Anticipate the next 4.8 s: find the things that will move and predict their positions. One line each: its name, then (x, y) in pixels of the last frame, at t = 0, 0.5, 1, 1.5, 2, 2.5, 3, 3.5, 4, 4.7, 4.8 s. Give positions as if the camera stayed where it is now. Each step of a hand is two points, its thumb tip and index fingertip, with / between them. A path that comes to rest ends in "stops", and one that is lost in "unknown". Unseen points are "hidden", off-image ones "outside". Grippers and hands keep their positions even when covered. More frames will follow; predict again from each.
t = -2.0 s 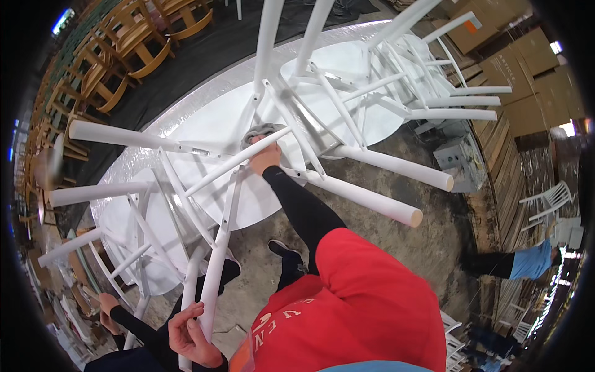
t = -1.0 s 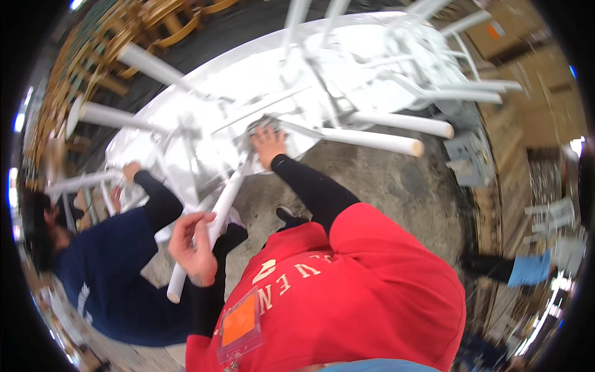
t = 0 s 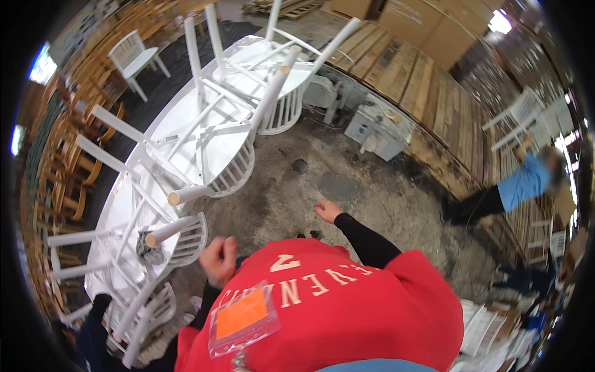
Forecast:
white spindle-back chair: (267, 79) (267, 79) (265, 72) (283, 57) (276, 43) (288, 21) (355, 2) (408, 14) (420, 22) (428, 24) (426, 23)
left hand: (229, 238)/(228, 249) (308, 130)/(293, 111) (286, 74)/(276, 72) (283, 10)/(279, 15) (288, 96)/(273, 106) (255, 87)/(257, 94) outside outside (453, 11)/(452, 11) (440, 9)/(440, 6) (438, 11)/(439, 7)
right hand: (313, 207)/(314, 202) (327, 189)/(326, 187) (374, 148)/(371, 148) (282, 62)/(269, 47) outside/(276, 3) outside (404, 18)/(400, 19) (432, 66)/(424, 64) (434, 67)/(431, 70) (427, 63)/(424, 70) (425, 63)/(422, 68)

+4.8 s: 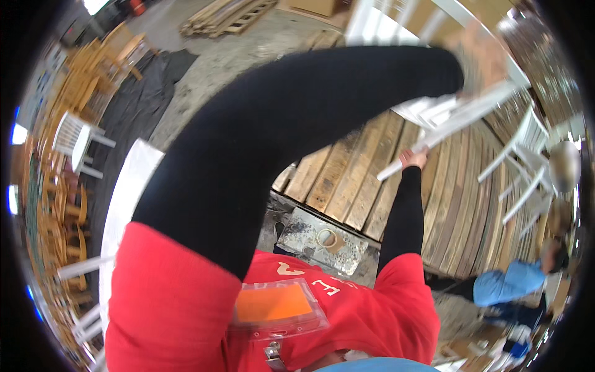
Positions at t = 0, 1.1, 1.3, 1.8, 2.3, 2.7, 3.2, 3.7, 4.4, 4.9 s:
white spindle-back chair: (437, 100) (231, 217) stops
white spindle-back chair: (143, 298) (143, 298) (143, 298) (137, 297) (139, 293) (138, 288) (133, 305) (131, 299) (123, 331) (124, 370)
left hand: (484, 72)/(490, 58) outside outside outside outside outside outside/(147, 371) outside outside outside
right hand: (418, 137)/(411, 138) (140, 270)/(143, 269) (126, 273)/(129, 268) (119, 276)/(127, 276) (117, 268)/(125, 267) (113, 267)/(122, 266) (150, 264)/(152, 264) (185, 331)/(193, 329) (143, 328)/(148, 333) (168, 342)/(174, 342)

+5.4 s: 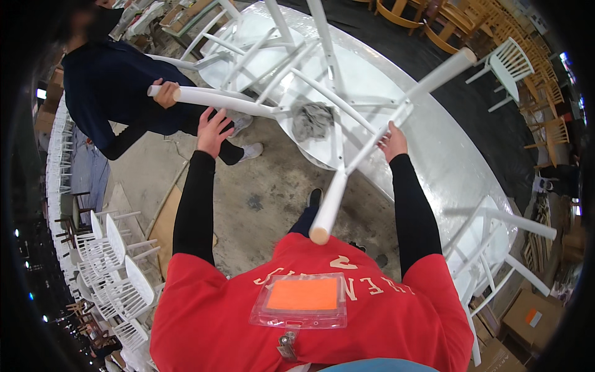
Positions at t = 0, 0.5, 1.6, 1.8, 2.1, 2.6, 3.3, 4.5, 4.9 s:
grey cloth: (313, 121) (313, 121) (306, 117) (303, 114) (301, 114) (276, 104) (306, 121) hidden (194, 90)
left hand: (221, 110)/(215, 106) (222, 97)/(224, 97) (229, 101)/(229, 102) (232, 101)/(229, 103) (233, 106)/(230, 108) (239, 114)/(239, 102) (161, 151)/(158, 164) (163, 71)/(177, 46) (155, 74)/(172, 52)
right hand: (389, 120)/(385, 124) (387, 109)/(384, 115) (396, 117)/(398, 125) (396, 117)/(397, 124) (396, 118)/(396, 128) (332, 90)/(349, 90) (298, 130)/(321, 114) (200, 93)/(210, 85) (187, 92)/(192, 82)

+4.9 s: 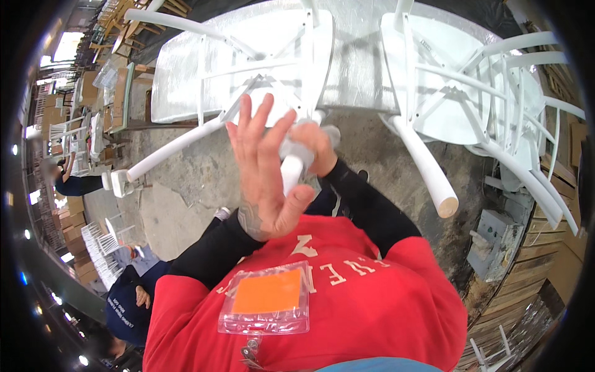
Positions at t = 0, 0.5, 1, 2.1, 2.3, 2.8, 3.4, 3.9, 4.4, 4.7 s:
grey cloth: (302, 145) (297, 150) (366, 93) outside (330, 5) (342, 29) (328, 33) (322, 35) (317, 36) (314, 34)
left hand: (310, 186)/(287, 112) (291, 170)/(258, 110) (130, 166)/(113, 164) (147, 180)/(152, 173) (147, 168)/(151, 158) (157, 178)/(148, 167) (153, 181)/(141, 166) (151, 183)/(143, 166) (155, 183)/(140, 166) (152, 186)/(138, 165)
right hand: (287, 155)/(288, 136) (285, 160)/(285, 140) (391, 73)/(380, 68) outside outside (340, 34)/(350, 20) (324, 39)/(333, 26) (314, 35)/(320, 20) (311, 35)/(316, 21) (310, 35)/(314, 21)

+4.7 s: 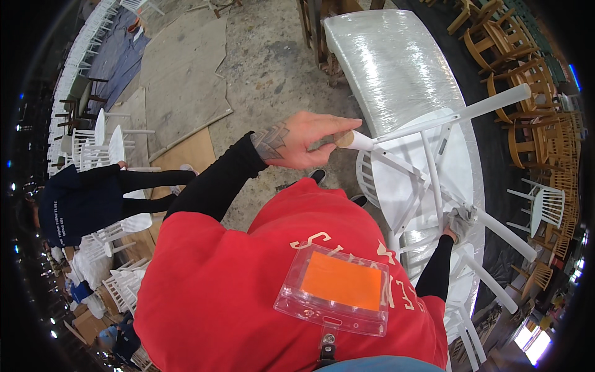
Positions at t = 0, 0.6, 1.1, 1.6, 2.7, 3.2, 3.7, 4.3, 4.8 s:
grey cloth: (460, 219) (459, 219) (458, 219) (466, 211) (474, 124) (478, 115) (422, 125) (369, 139) (377, 142)
left hand: (328, 147)/(361, 122) (332, 147)/(358, 125) (344, 145)/(359, 126) (353, 157)/(366, 137) (368, 146)/(354, 145) (370, 144)/(355, 144) (366, 146)/(356, 145) (367, 145)/(364, 115) (366, 156)/(347, 75)
right hand: (457, 209)/(467, 206) (457, 208)/(467, 206) (456, 207)/(466, 203) (467, 198)/(481, 196) (474, 108)/(483, 106) (473, 97)/(488, 101) (420, 121)/(426, 122) (361, 139)/(364, 132) (360, 138)/(363, 131)

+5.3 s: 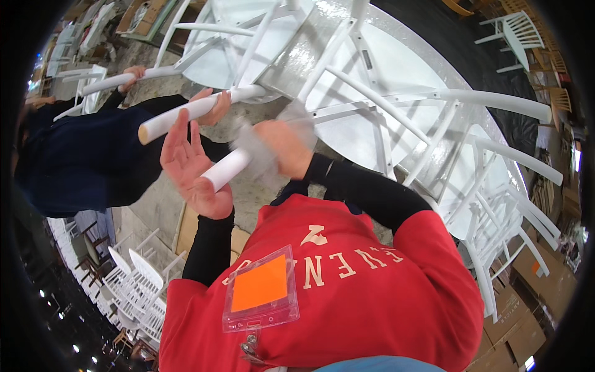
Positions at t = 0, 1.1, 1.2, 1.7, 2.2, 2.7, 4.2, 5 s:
grey cloth: (268, 144) (331, 78) (334, 82) (379, 29) (368, 69) (420, 91) (315, 138) (329, 299)
left hand: (203, 182)/(172, 124) (200, 184)/(215, 173) (199, 183)/(214, 172) (202, 178)/(219, 169) (201, 180)/(217, 169) (203, 179)/(220, 168) (192, 170)/(219, 157) (188, 138)/(188, 110)
right hand: (267, 156)/(253, 138) (348, 86)/(348, 79) (348, 87)/(348, 81) (377, 40)/(385, 16) (385, 69)/(367, 63) (431, 100)/(432, 88) (321, 146)/(312, 133) (338, 302)/(343, 304)

